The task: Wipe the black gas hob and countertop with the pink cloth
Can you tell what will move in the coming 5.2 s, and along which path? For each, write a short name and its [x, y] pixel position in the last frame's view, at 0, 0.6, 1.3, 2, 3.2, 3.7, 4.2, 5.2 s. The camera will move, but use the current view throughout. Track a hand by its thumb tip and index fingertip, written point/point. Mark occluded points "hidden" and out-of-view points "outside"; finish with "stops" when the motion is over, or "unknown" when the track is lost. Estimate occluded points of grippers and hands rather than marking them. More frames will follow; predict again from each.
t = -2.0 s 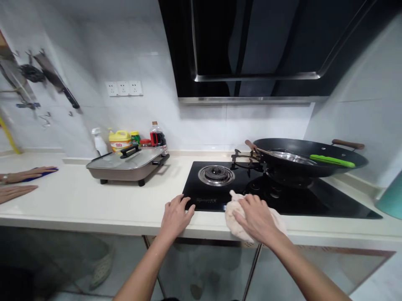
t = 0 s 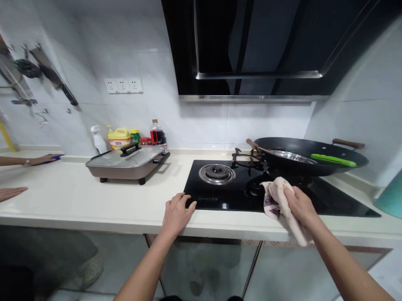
pink cloth: [283, 207] [267, 198] [238, 206] [202, 214] [294, 196] hidden hidden [283, 233]
left hand: [193, 203]/[191, 198] [193, 203]/[191, 198] [192, 203]/[190, 198] [185, 195]/[185, 191] [192, 200]/[188, 196] [192, 201]/[188, 196] [194, 200]/[189, 196] [192, 200]/[191, 199]
right hand: [283, 187]/[283, 196] [257, 179]/[258, 177] [222, 197]/[222, 185] [183, 205]/[182, 195] [278, 184]/[272, 178] unknown

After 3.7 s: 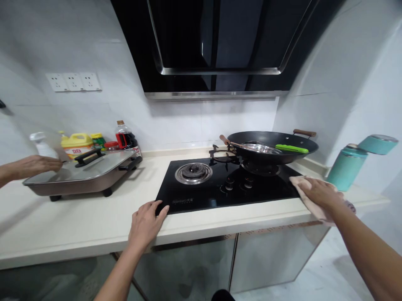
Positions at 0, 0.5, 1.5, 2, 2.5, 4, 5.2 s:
pink cloth: hidden hidden [254, 223] hidden hidden [209, 216] [184, 225]
left hand: [165, 207]/[162, 203] [167, 207]/[163, 203] [164, 206]/[165, 205] [165, 206]/[164, 204] [165, 207]/[164, 204] [158, 203]/[161, 199] [203, 227]/[192, 205]

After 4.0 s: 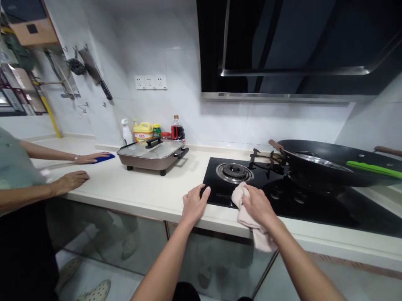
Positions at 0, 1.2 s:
pink cloth: [251, 216] [228, 216]
left hand: [207, 189]/[206, 187] [248, 224]/[236, 200]
right hand: [244, 197]/[242, 187] [302, 233]/[297, 223]

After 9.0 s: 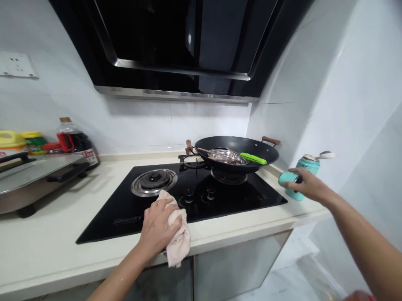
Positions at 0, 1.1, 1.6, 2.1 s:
teal thermos bottle: [303, 176] [303, 176] [307, 183] [311, 191]
teal thermos lid cup: [288, 179] [277, 189] stops
left hand: [178, 216]/[178, 211] [178, 219]/[179, 213] [178, 224]/[180, 214] [179, 222]/[180, 214]
right hand: [284, 180]/[290, 172] [293, 173]/[325, 178] unknown

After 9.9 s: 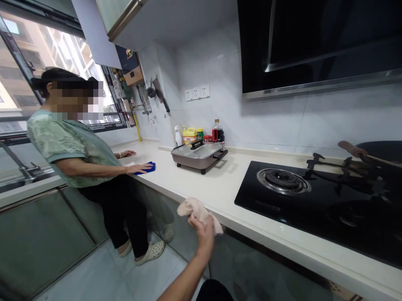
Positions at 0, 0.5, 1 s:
pink cloth: hidden [196, 210] [256, 244]

